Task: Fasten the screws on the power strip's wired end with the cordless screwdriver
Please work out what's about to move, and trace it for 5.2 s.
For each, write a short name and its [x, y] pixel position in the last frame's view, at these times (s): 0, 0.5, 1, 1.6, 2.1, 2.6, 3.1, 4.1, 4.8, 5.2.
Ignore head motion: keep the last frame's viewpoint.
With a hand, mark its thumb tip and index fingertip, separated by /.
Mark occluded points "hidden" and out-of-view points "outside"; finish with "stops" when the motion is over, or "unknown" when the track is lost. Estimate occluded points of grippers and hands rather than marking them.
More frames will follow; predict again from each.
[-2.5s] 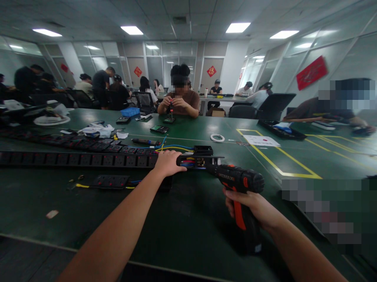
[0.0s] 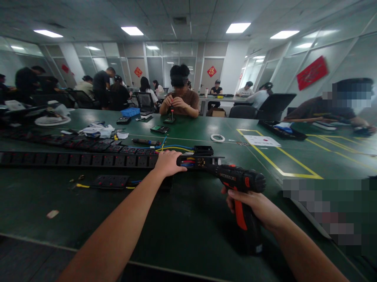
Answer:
right hand: [227, 190]/[225, 195] [228, 190]/[226, 197] [228, 189]/[223, 193] [227, 190]/[228, 198] [226, 191]/[229, 201] [226, 190]/[229, 203] [227, 191]/[224, 196] stops

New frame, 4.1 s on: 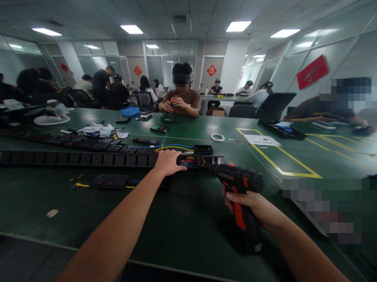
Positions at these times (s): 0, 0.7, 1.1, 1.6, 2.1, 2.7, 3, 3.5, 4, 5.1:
right hand: [226, 195]/[225, 197] [227, 195]/[227, 197] [227, 195]/[227, 196] [226, 195]/[225, 196] [225, 195]/[224, 196] [227, 190]/[220, 193] [228, 187]/[218, 187] [226, 188]/[226, 197] [225, 189]/[228, 202] [226, 189]/[226, 199]

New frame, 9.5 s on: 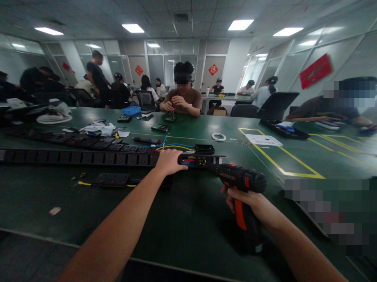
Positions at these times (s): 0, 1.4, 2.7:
right hand: [227, 190]/[223, 193] [226, 190]/[228, 201] [230, 190]/[219, 189]

